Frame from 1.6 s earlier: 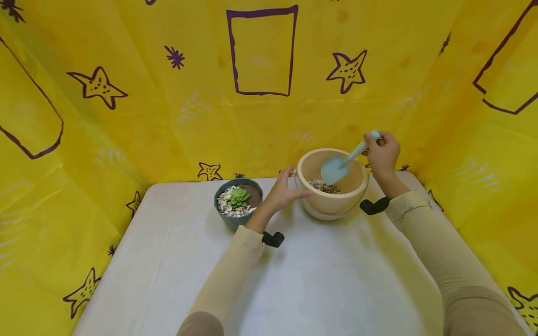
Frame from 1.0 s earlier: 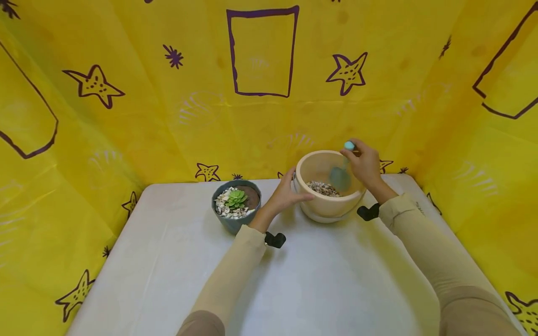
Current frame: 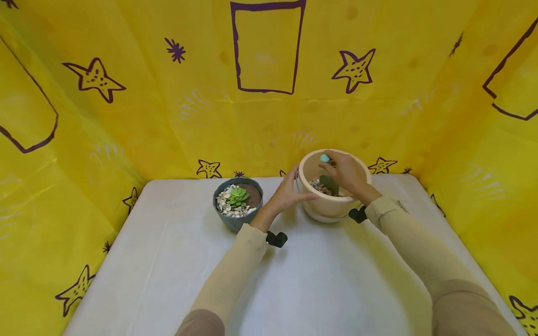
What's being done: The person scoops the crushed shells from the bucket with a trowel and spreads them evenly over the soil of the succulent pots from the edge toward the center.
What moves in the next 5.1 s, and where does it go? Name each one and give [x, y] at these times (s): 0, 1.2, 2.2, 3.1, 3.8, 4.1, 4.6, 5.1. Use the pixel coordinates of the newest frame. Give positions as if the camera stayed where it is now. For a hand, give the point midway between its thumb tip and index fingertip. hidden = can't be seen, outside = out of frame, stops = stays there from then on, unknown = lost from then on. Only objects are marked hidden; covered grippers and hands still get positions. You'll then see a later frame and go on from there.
light blue trowel: [327, 175] [325, 177] [332, 179] [333, 180] [335, 180] [334, 179] [340, 174] [353, 170]
scoopful of crushed shells: hidden hidden hidden hidden [320, 188] [319, 186] [320, 179] [332, 173]
right hand: [321, 162] [323, 156] [333, 158] [341, 156] [351, 156] [353, 156] [363, 153] [382, 152]

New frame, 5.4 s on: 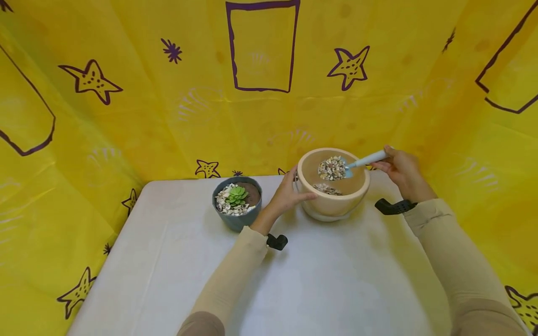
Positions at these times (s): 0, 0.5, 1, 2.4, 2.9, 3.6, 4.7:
light blue trowel: [354, 165] [355, 164] [355, 161] [325, 148] [306, 151] [282, 160] [273, 170]
scoopful of crushed shells: [332, 168] [333, 167] [334, 164] [304, 153] [285, 156] [263, 166] [254, 178]
left hand: [305, 178] [304, 178] [297, 175] [260, 169] [239, 170] [221, 181] [220, 196]
right hand: [382, 146] [386, 144] [388, 141] [354, 126] [333, 128] [306, 137] [295, 147]

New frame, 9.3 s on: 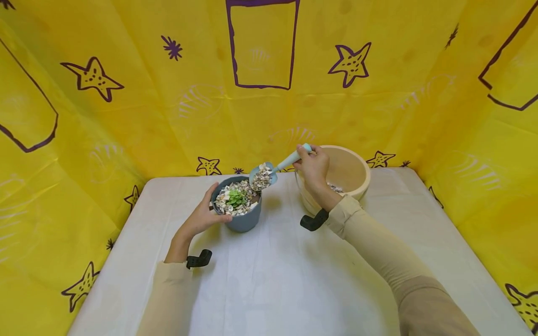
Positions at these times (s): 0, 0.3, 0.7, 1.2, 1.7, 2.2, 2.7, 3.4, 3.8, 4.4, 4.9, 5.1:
light blue trowel: [279, 167] [275, 167] [268, 169] [270, 166] [275, 167] [276, 169] [277, 169] [268, 173] [272, 168] [302, 153] [318, 150] [325, 148]
scoopful of crushed shells: [261, 178] [257, 180] [250, 183] [250, 182] [254, 185] [256, 189] [254, 191] [249, 196] stops
right hand: [297, 145] [292, 144] [284, 144] [286, 142] [291, 141] [291, 141] [291, 142] [278, 146] [287, 139] [328, 122] [349, 120] [355, 119]

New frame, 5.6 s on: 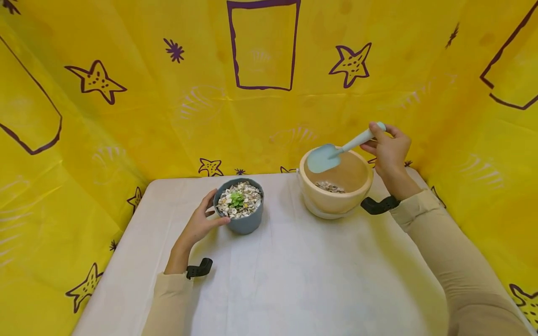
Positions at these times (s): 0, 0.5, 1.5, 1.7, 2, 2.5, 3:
light blue trowel: [342, 149] [347, 153] [345, 167] [341, 172] [338, 175] [339, 176] [343, 177]
right hand: [370, 121] [373, 125] [361, 140] [355, 145] [346, 151] [348, 154] [360, 155]

